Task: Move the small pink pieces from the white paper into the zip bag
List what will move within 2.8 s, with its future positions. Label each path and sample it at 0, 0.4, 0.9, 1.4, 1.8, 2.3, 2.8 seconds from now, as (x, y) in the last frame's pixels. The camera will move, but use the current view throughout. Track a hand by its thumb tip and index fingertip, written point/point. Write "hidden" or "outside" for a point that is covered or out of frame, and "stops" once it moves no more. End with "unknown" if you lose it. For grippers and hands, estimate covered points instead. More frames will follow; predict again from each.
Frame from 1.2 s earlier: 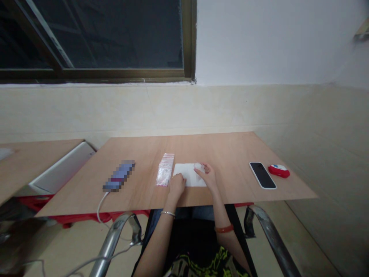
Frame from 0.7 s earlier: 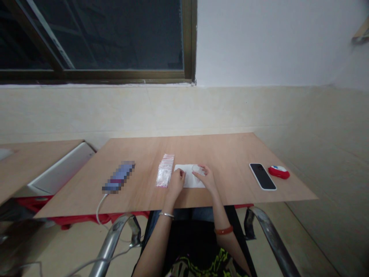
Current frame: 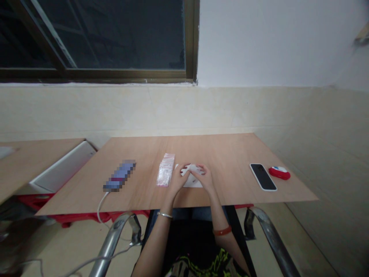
right hand: (192, 172)/(197, 166) (194, 169)/(197, 166) (200, 167)/(198, 168) (200, 165)/(198, 167) (198, 167)/(197, 167) stops

